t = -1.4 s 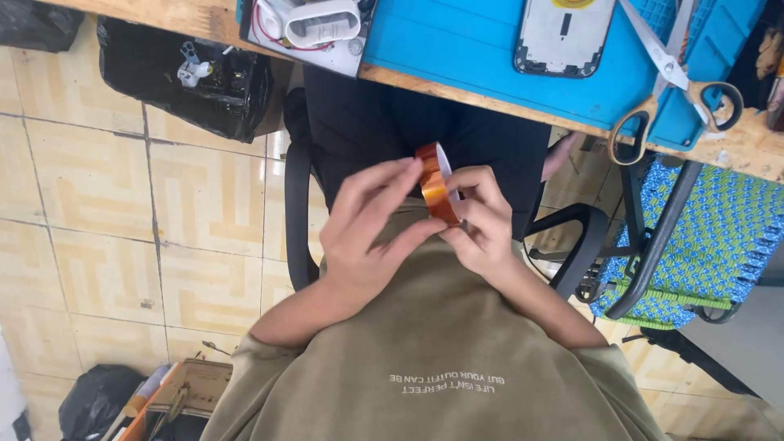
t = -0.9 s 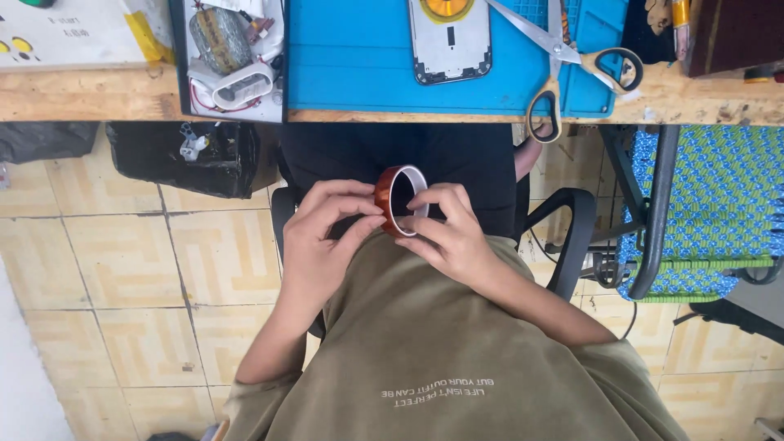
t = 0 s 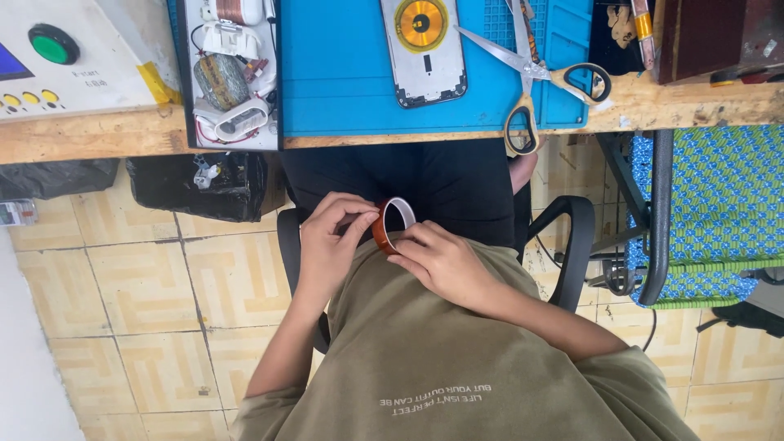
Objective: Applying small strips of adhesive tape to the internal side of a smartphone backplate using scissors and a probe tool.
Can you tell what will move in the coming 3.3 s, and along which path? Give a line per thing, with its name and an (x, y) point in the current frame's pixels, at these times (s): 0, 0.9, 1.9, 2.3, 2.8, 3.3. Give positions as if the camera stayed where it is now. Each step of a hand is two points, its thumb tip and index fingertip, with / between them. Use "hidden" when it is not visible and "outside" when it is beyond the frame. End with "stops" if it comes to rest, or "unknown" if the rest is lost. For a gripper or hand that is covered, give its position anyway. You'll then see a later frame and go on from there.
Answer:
roll of amber adhesive tape: (394, 225) (337, 184) (320, 75) (325, 79) (310, 51) (291, 17)
scissors with tan and black handles: (530, 71) (526, 61) (454, 65) (424, 60) (407, 45) (562, 54)
left hand: (375, 212)/(376, 209) (296, 151)/(302, 144) outside outside unknown
right hand: (390, 253)/(397, 254) (523, 104)/(539, 45) (485, 102)/(453, 58) (454, 88)/(414, 49) (441, 67)/(408, 33) (576, 141)/(568, 77)

